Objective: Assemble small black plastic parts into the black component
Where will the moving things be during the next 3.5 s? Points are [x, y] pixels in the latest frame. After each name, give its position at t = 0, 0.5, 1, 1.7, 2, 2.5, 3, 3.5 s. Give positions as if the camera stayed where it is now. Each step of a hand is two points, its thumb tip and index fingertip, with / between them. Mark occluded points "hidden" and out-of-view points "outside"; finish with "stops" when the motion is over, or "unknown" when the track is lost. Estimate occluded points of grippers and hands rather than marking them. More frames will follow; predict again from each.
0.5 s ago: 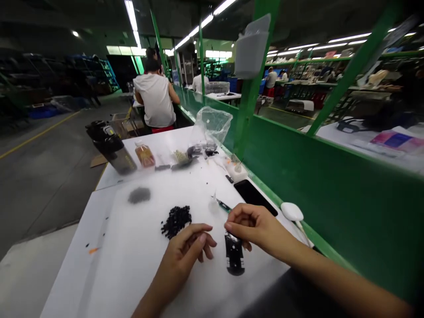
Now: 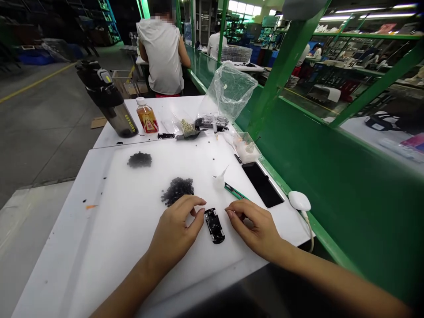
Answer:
black oblong plastic component: [214, 225] [216, 226] [214, 226] [215, 213] [215, 214] [215, 214] [217, 218] [218, 221]
left hand: [204, 210]/[208, 207] [207, 215]/[217, 212] [201, 220]/[219, 211] [212, 221]/[219, 214] [211, 219]/[215, 211] [211, 220]/[216, 214] [212, 224]/[216, 215] [213, 227]/[221, 228]
right hand: [232, 213]/[227, 214] [230, 223]/[223, 220] [227, 237]/[227, 233] [230, 234]/[225, 237] [230, 236]/[225, 237] [230, 236]/[224, 236] [231, 237]/[225, 235] [234, 236]/[226, 235]

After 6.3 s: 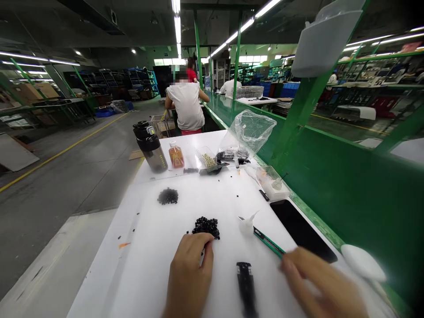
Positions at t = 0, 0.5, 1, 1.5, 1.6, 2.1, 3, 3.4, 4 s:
black oblong plastic component: [246, 288] [246, 288] [246, 288] [246, 288] [246, 288] [249, 289] [253, 282] [253, 294] [255, 289]
left hand: [209, 244]/[215, 241] [209, 247]/[217, 244] [212, 256]/[224, 253] [221, 257]/[228, 250] [223, 259]/[231, 254] [241, 282]/[253, 271] [251, 298]/[258, 281] [251, 309]/[260, 270] [256, 307]/[257, 257]
right hand: [284, 246]/[281, 256] [238, 196]/[236, 196] [256, 211]/[254, 217] [268, 209]/[262, 207] [266, 211]/[259, 211] [264, 216]/[261, 217] stops

